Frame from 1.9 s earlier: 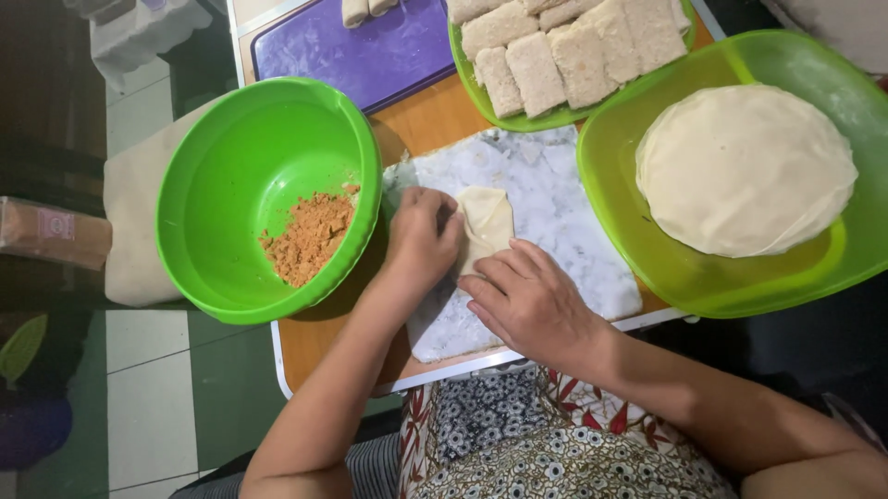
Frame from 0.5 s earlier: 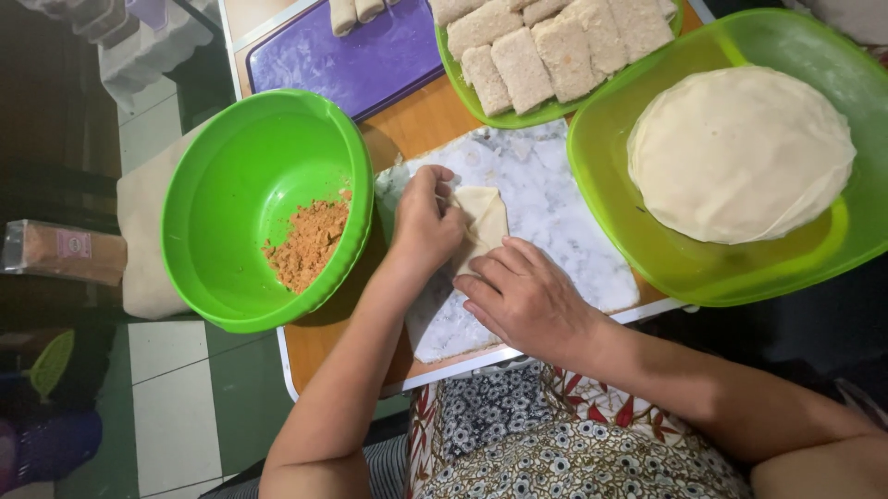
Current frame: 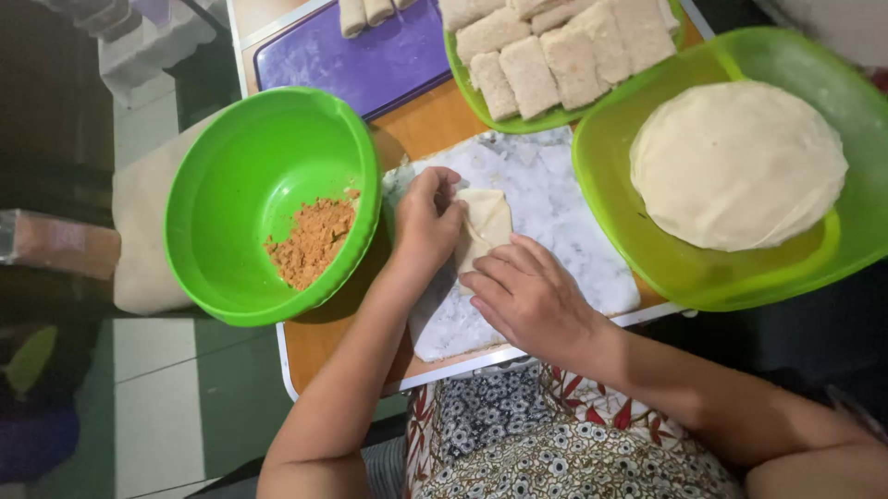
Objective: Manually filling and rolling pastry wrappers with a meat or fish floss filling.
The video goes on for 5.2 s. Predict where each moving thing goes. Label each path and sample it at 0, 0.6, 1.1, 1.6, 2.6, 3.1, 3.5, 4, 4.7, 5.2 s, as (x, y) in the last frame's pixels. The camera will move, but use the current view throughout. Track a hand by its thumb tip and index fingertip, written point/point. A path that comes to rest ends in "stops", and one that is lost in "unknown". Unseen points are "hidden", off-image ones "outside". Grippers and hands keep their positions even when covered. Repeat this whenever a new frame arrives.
left hand: (461, 203)/(452, 182) (441, 195)/(440, 185) (430, 196)/(432, 192) (461, 200)/(458, 195) (448, 188)/(453, 179) (465, 191)/(444, 168) (462, 194)/(441, 169) (453, 200)/(447, 184) (454, 188)/(453, 183) (457, 189)/(447, 178)
right hand: (476, 305)/(465, 279) (474, 199)/(468, 189) (453, 194)/(457, 184) (451, 187)/(456, 177) (437, 207)/(436, 177) (447, 181)/(438, 165) (461, 164)/(447, 156) (480, 176)/(494, 169) (484, 160)/(480, 152) (486, 156)/(484, 143)

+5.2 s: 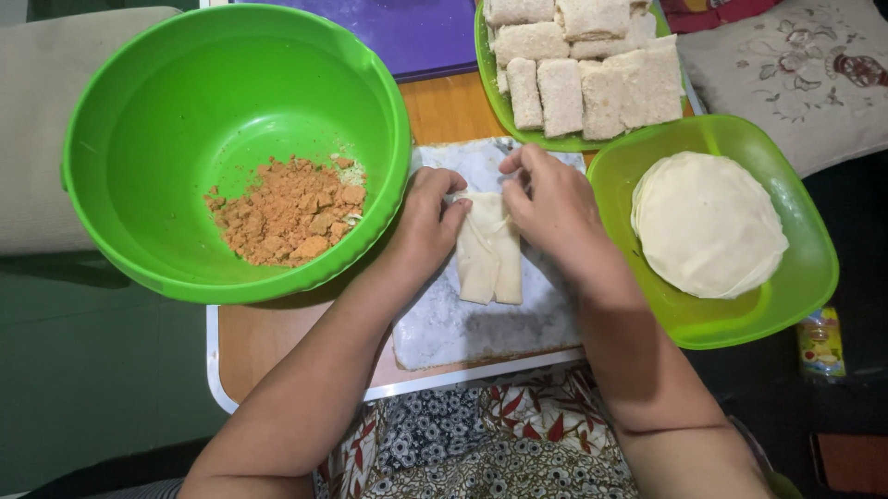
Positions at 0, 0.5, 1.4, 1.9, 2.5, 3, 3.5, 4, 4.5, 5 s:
filled pastry roll: (488, 249) (484, 251) (486, 250) (488, 245) (488, 240) (490, 238) (489, 236) (485, 226) (477, 281) (466, 282)
left hand: (465, 201)/(459, 187) (460, 201)/(460, 192) (482, 231)/(484, 217) (484, 231)/(488, 225) (489, 236)/(488, 218) (487, 236)/(487, 229) (486, 233)/(477, 228) (474, 246)/(470, 225) (459, 311)/(461, 298) (454, 305)/(436, 279)
right hand: (512, 181)/(512, 168) (492, 195)/(490, 188) (500, 301)/(493, 276) (499, 286)/(494, 252) (503, 248)/(505, 224) (507, 246)/(507, 227) (500, 277)/(495, 257) (490, 260)/(487, 232) (498, 321)/(491, 300) (492, 304)/(493, 284)

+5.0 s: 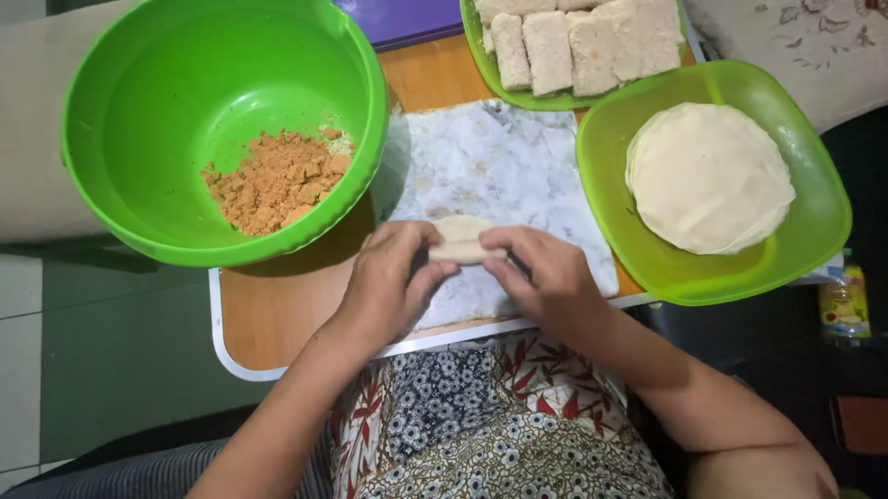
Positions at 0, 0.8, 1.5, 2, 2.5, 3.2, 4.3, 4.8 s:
filled pastry roll: (462, 241) (457, 227) (461, 195) (458, 190) (475, 63) outside outside outside
left hand: (451, 265)/(432, 240) (448, 263)/(437, 212) (454, 230)/(450, 200) (454, 202)/(449, 186) (472, 213)/(465, 164) (479, 203)/(483, 177) (470, 196)/(477, 168) (467, 190)/(474, 163)
right hand: (490, 262)/(489, 242) (478, 253)/(468, 204) (466, 223)/(464, 156) (462, 217)/(458, 174) (480, 81)/(478, 49) outside outside outside

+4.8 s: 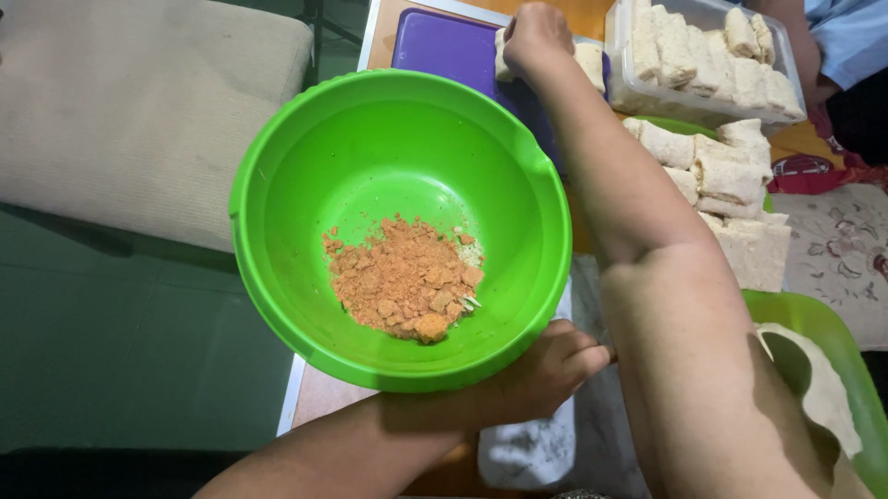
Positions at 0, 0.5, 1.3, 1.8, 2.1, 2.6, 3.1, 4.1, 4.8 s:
filled pastry roll: (505, 54) (519, 76) stops
round pastry wrapper: (813, 385) (813, 385) (813, 385) (813, 385) (813, 385) (813, 385) (810, 430) (798, 447) (781, 438)
left hand: (586, 370)/(611, 357) (585, 372)/(613, 364) (708, 474)/(741, 461) (835, 437)/(876, 439) (866, 430)/(880, 428) outside outside outside (829, 496)/(835, 448)
right hand: (516, 40)/(515, 30) outside outside outside outside outside outside outside outside

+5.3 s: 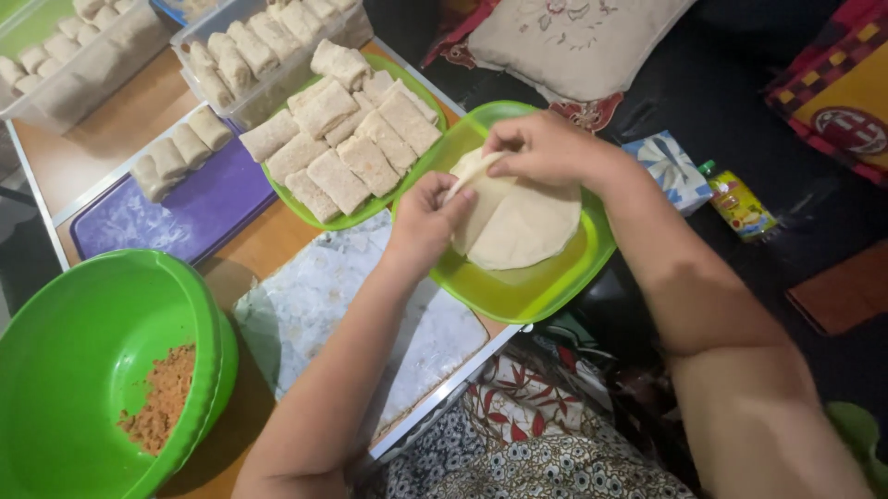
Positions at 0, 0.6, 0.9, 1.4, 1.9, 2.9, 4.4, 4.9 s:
round pastry wrapper: (502, 202) (464, 177) (452, 161) (399, 130) (385, 317) (399, 315) (395, 325) (393, 321)
left hand: (471, 194)/(467, 192) (428, 166)/(425, 169) (414, 147)/(411, 149) (360, 127)/(350, 127) (322, 325)/(316, 320) (319, 311)/(311, 301) (327, 314)/(326, 312) (321, 314)/(308, 298)
right hand: (496, 174)/(491, 157) (444, 149)/(441, 137) (432, 130)/(427, 119) (377, 95)/(370, 82) (356, 296)/(343, 277) (330, 303)/(320, 296) (314, 292)/(295, 287) (344, 283)/(340, 273)

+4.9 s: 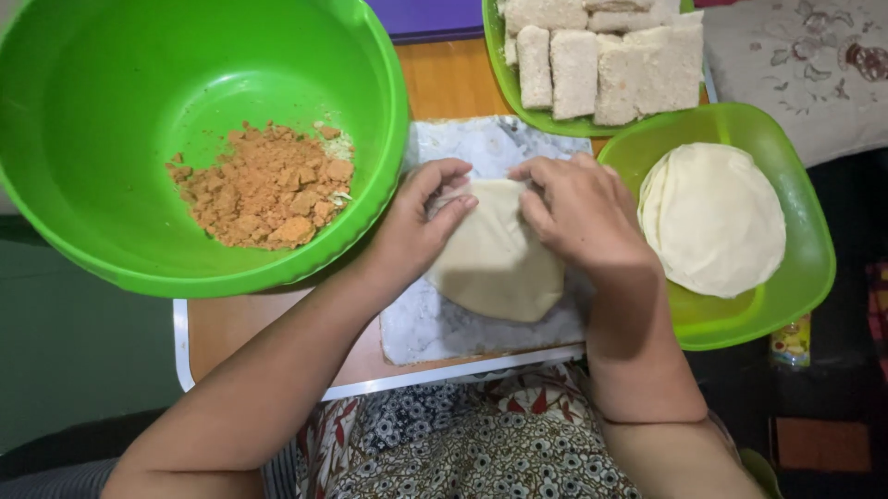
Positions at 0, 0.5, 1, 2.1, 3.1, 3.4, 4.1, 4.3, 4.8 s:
round pastry wrapper: (497, 251) (497, 254) (496, 251) (500, 250) (511, 262) (521, 276) (539, 271) stops
square lime-green plastic tray: (715, 226) (715, 226) (715, 226) (715, 226) (715, 226) (715, 226) (715, 226) (710, 250) (698, 256)
left hand: (471, 200)/(467, 174) (461, 199)/(470, 172) (468, 200)/(457, 197) (466, 184)/(463, 170) (492, 203)/(494, 188) (499, 227)/(505, 210) (498, 224)/(509, 201) (498, 222)/(508, 201) (521, 167)/(524, 136)
right hand: (525, 193)/(519, 177) (522, 203)/(528, 189) (520, 204)/(522, 189) (534, 183)/(523, 163) (548, 178)/(540, 162) (541, 199)/(535, 182) (841, 256)/(858, 249) (821, 268)/(833, 250) (843, 241)/(866, 214)

